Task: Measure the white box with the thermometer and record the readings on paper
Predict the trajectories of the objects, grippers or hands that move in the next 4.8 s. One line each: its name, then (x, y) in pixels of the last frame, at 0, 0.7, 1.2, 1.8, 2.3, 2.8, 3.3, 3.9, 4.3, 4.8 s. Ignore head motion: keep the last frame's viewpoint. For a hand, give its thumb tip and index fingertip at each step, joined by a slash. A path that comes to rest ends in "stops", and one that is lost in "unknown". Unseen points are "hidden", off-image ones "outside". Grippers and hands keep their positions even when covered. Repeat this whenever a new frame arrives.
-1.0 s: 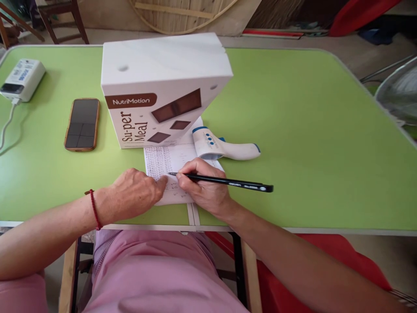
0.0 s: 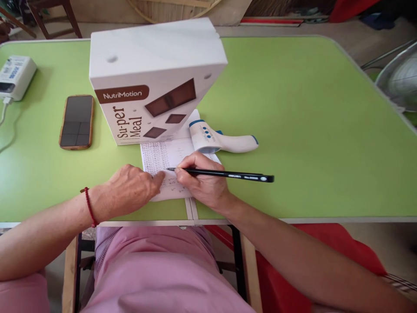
white NutriMotion Super Meal box: (154, 84) (154, 84) (154, 84) (154, 84) (154, 84) (154, 84) (154, 84) (144, 90) (145, 96) (155, 130)
white and blue infrared thermometer: (219, 141) (219, 141) (219, 141) (219, 141) (219, 141) (219, 141) (219, 141) (219, 141) (302, 116) (215, 168)
black pen: (220, 174) (222, 174) (228, 171) (228, 172) (226, 173) (224, 172) (216, 187) (204, 170) stops
left hand: (147, 183)/(153, 179) (150, 184)/(153, 180) (152, 186)/(153, 180) (150, 184)/(152, 180) (151, 184)/(153, 180) (149, 184)/(152, 182) (160, 181)/(156, 173) (135, 136)/(121, 104) (136, 131)/(122, 110) (145, 172)/(149, 147)
right hand: (178, 168)/(182, 175) (179, 168)/(183, 174) (183, 167)/(186, 173) (183, 168)/(188, 174) (181, 167)/(185, 172) (181, 167)/(185, 174) (195, 161)/(182, 163) (213, 150)/(204, 125) (236, 151)/(243, 143) (183, 192)/(180, 190)

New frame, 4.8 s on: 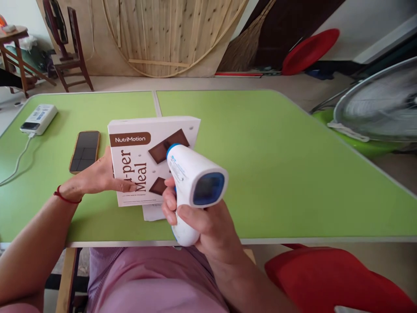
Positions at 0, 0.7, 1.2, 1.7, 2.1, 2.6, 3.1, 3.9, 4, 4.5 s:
white NutriMotion Super Meal box: (151, 159) (151, 160) (152, 160) (151, 160) (156, 160) (144, 132) (151, 131) stops
white and blue infrared thermometer: (192, 187) (182, 182) (183, 183) (183, 182) (250, 154) (200, 161) (206, 163) stops
black pen: (189, 190) (189, 190) (189, 190) (189, 190) (189, 190) (189, 190) (189, 190) (216, 196) (211, 190) (207, 198)
left hand: (144, 191)/(147, 171) (140, 194)/(146, 174) (140, 195)/(147, 176) (141, 195)/(146, 175) (139, 188)/(143, 156) (132, 161)/(120, 135) unknown
right hand: (170, 204)/(170, 204) (160, 200)/(167, 208) (161, 201)/(168, 211) (159, 202)/(166, 207) (213, 182)/(215, 164) (207, 168)/(196, 154) (184, 182)/(181, 178) (194, 184)/(178, 185) (184, 184)/(175, 185) (173, 192)/(170, 196)

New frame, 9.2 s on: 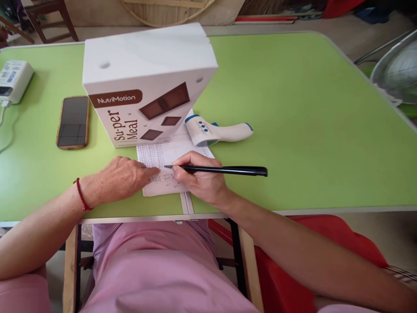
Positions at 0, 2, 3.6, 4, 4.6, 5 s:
white NutriMotion Super Meal box: (147, 87) (147, 87) (147, 87) (152, 92) (144, 120) (149, 131)
white and blue infrared thermometer: (214, 132) (214, 132) (214, 132) (211, 134) hidden (188, 178)
black pen: (216, 170) (187, 161) stops

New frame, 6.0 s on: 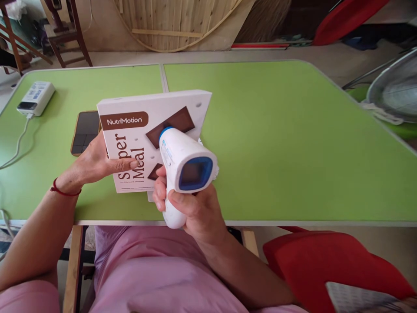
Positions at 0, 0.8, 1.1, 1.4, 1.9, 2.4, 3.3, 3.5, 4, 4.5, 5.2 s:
white NutriMotion Super Meal box: (151, 140) (147, 143) (147, 145) (129, 118) (143, 102) (152, 100) stops
white and blue infrared thermometer: (182, 170) (203, 168) (201, 151) (199, 143) (213, 144) stops
black pen: (191, 172) (191, 172) (191, 172) (191, 172) (191, 172) (218, 178) (222, 185) (219, 185) (219, 186) (222, 186) (222, 187)
left hand: (146, 167)/(138, 149) (135, 171)/(138, 141) (135, 173)/(140, 137) (128, 154)/(124, 125) (134, 132)/(122, 107) (133, 174)/(131, 167) (142, 185)/(159, 181) stops
right hand: (161, 195)/(164, 196) (195, 198)/(189, 193) unknown

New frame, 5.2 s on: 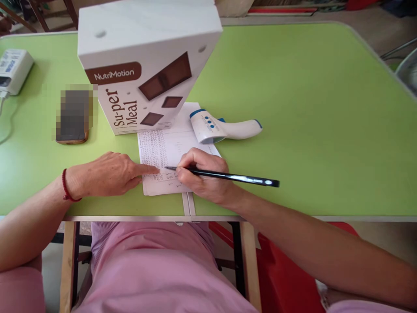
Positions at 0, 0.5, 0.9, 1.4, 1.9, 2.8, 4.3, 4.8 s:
white NutriMotion Super Meal box: (146, 65) (146, 65) (146, 65) (146, 65) (146, 65) (146, 65) (141, 68) (148, 114)
black pen: (223, 176) (224, 174) (225, 172) (228, 170) (229, 168) (226, 168) (180, 164) (180, 164)
left hand: (137, 176)/(156, 171) (136, 176)/(155, 171) (136, 176)/(155, 171) (136, 176)/(155, 170) (136, 176)/(155, 170) (135, 176)/(155, 171) (129, 119)/(109, 82) (134, 146)/(133, 117)
right hand: (177, 168)/(185, 176) (175, 167)/(185, 174) (177, 166)/(186, 174) (179, 165)/(189, 172) (181, 165)/(190, 172) (181, 164)/(188, 172) (208, 137)/(215, 120) (240, 179)/(213, 148)

